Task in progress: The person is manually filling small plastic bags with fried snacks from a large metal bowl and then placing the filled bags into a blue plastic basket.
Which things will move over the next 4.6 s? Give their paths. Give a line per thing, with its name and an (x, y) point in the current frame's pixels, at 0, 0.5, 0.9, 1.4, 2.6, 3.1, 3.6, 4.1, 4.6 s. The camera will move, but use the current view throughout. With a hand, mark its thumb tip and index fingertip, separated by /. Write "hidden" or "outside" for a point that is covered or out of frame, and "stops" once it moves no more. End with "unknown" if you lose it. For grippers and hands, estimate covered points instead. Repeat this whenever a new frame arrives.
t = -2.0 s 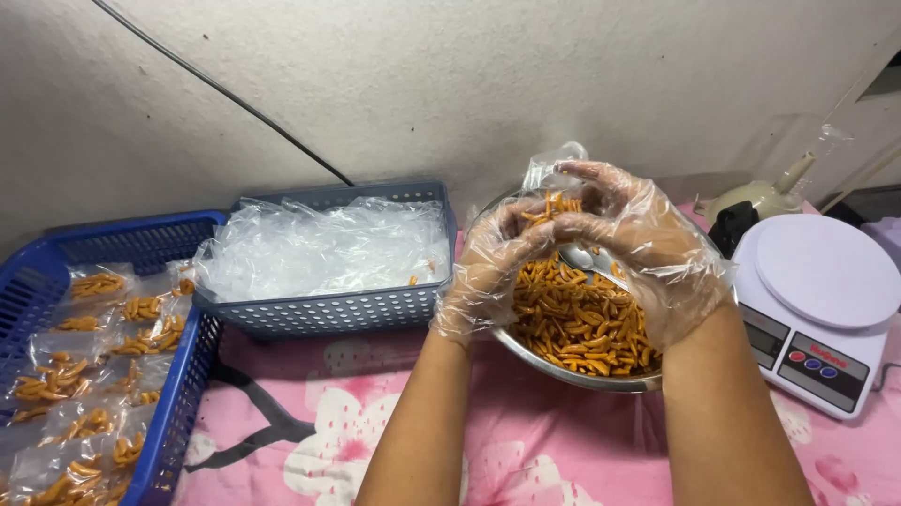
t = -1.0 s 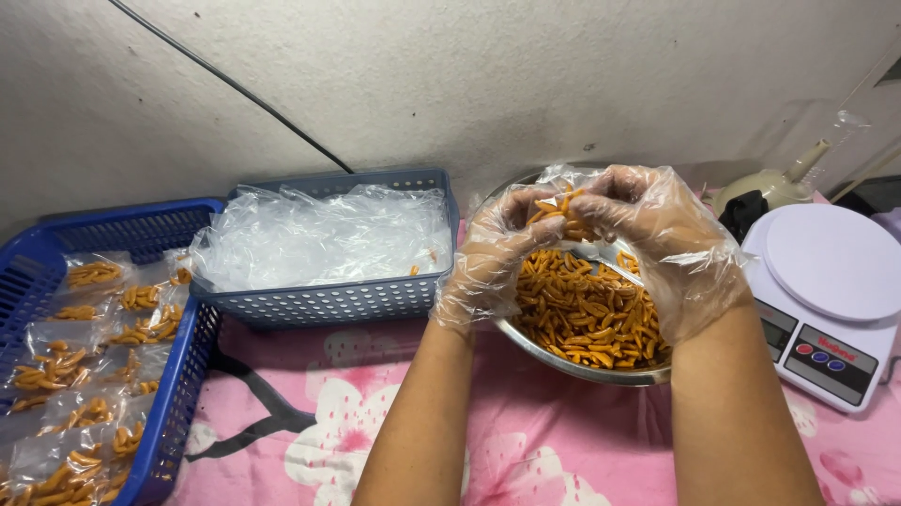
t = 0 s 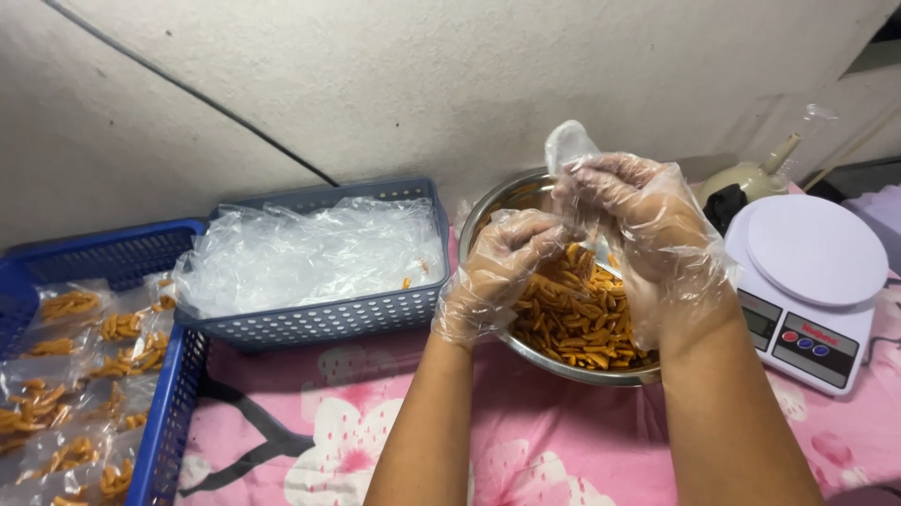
clear plastic bag of fried snacks: (574, 218) (589, 214) (580, 282) (552, 298) (606, 209) (593, 202) (586, 206) (601, 197) (596, 198)
large metal bowl of fried snacks: (577, 277) (577, 277) (577, 277) (589, 299) (581, 320) stops
left hand: (563, 230)/(571, 240) (584, 270)/(587, 289) (574, 292)/(583, 304) (553, 276)/(559, 273) (590, 276)/(598, 272) (595, 183)/(594, 177) (594, 212)/(594, 179) (607, 204)/(605, 204) (578, 202)/(581, 204)
right hand: (571, 177)/(568, 168) (609, 157)/(610, 155) (637, 242)/(608, 238) (574, 414)/(555, 391) (647, 126)/(661, 113) (603, 150)/(640, 112) (572, 173)/(592, 130) (681, 146)/(676, 153) (760, 119)/(770, 109)

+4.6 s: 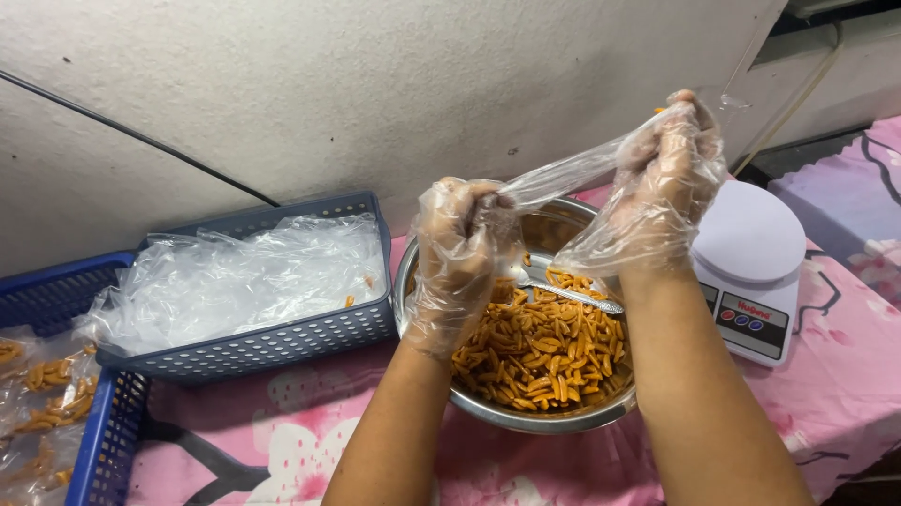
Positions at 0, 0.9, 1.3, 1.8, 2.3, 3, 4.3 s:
clear plastic bag of fried snacks: (528, 194) (488, 186) (491, 176) (478, 183) (466, 188) (461, 187) (479, 182)
left hand: (504, 200)/(511, 202) (428, 189)/(440, 181) (426, 193)/(432, 176) (416, 192)/(416, 178) (394, 193)/(409, 184) (392, 192)/(403, 182) (434, 201)/(441, 178)
right hand: (673, 108)/(681, 98) (694, 143)/(616, 97) (617, 161)/(604, 112) (541, 189)/(546, 149) (512, 187)/(519, 179) (522, 250)/(507, 226) (539, 164)/(557, 131)

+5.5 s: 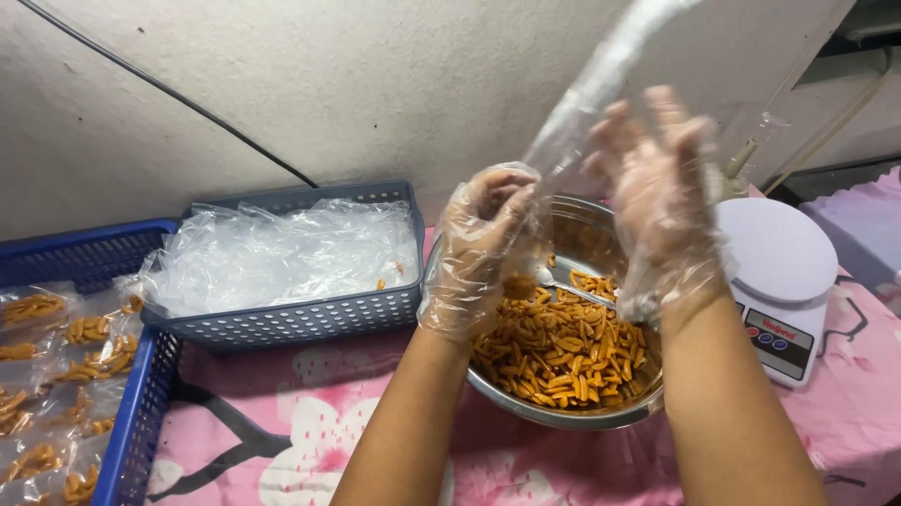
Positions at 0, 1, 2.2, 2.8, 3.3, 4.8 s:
clear plastic bag of fried snacks: (552, 155) (572, 172) (536, 200) (538, 195) (569, 202) (562, 188)
left hand: (533, 195)/(533, 182) (542, 205)/(547, 196) (510, 176)/(491, 152) (532, 185)/(517, 175) (559, 212)/(547, 216) (520, 182)/(528, 189)
right hand: (692, 137)/(653, 82) (585, 140)/(609, 192) (529, 188)/(565, 120) (585, 152)/(609, 122) (615, 142)/(623, 123) (556, 172)/(559, 153)

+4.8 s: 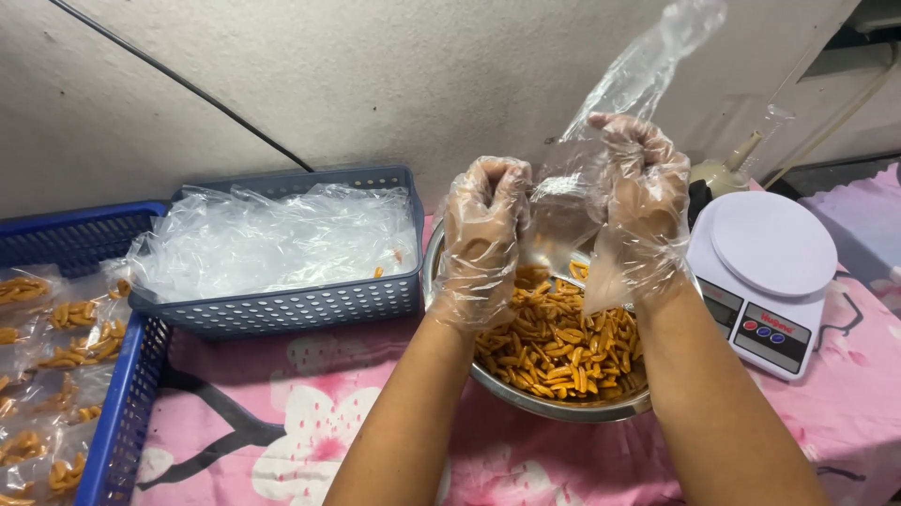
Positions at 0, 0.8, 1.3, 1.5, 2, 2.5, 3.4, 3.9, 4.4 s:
clear plastic bag of fried snacks: (567, 176) (569, 140) (582, 135) (573, 142) (587, 153) (547, 175) (542, 165) (607, 145) (577, 165)
left hand: (524, 168)/(533, 176) (568, 157)/(567, 152) (599, 122)/(584, 107) (547, 112)/(546, 113) (581, 129)/(576, 118) (498, 143)/(491, 130) (472, 110)/(445, 108) (590, 162)/(590, 154) (527, 110)/(547, 100)
right hand: (561, 159)/(565, 139) (640, 71)/(628, 68) (609, 131)/(597, 126) (602, 126)/(583, 112) (612, 98)/(610, 95) (590, 124)/(568, 131) (588, 114)/(572, 132) (705, 79)/(678, 68) (560, 141)/(557, 135)

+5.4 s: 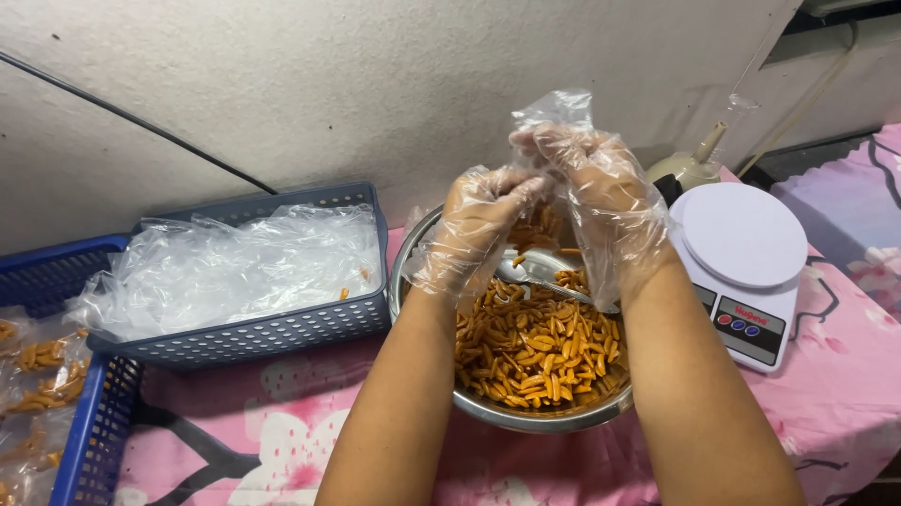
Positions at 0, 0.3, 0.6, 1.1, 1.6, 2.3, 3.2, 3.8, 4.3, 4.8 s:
clear plastic bag of fried snacks: (543, 176) (492, 158) (485, 160) (494, 164) (490, 161) (490, 165) (490, 159) stops
left hand: (561, 178)/(563, 182) (511, 140)/(510, 147) (499, 135)/(501, 146) (511, 135)/(513, 150) (485, 140)/(494, 144) (487, 131)/(491, 136) (505, 128)/(501, 134) (518, 116)/(506, 125) (512, 125)/(506, 132) (500, 136)/(501, 143)
right hand: (550, 186)/(544, 133) (517, 223)/(517, 217) (507, 236)/(516, 230) (473, 209)/(483, 222) (509, 241)/(482, 238) (474, 232)/(477, 220) (498, 244)/(496, 241) (515, 251)/(514, 239) (507, 244)/(515, 243) (517, 245)/(512, 239)

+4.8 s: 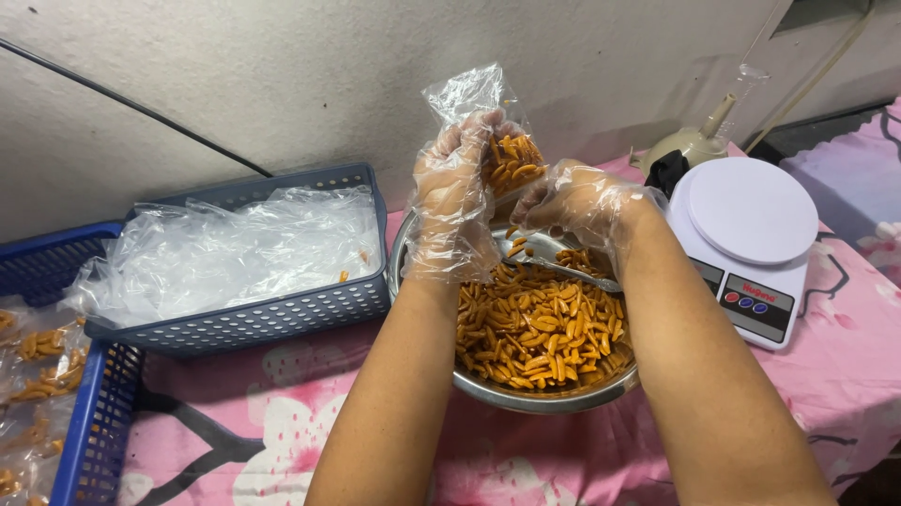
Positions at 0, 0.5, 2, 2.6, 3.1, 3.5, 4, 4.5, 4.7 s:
clear plastic bag of fried snacks: (498, 139) (499, 140) (502, 148) (527, 157) (548, 165) (540, 169) (519, 149) (519, 147) (526, 160)
left hand: (501, 112)/(502, 120) (526, 104)/(515, 114) (514, 120)/(513, 127) (536, 148)/(533, 139) (559, 171)/(564, 139) (526, 148)/(526, 158) (498, 123)/(496, 120) (518, 121)/(503, 121) (569, 145)/(543, 116)
right hand: (519, 228)/(515, 222) (531, 232)/(519, 234) (528, 133)/(516, 131) (513, 129)/(508, 130) (529, 154)/(507, 148) (571, 95)/(554, 90) (521, 131)/(531, 130) (524, 128)/(529, 128) (513, 124)/(513, 115)

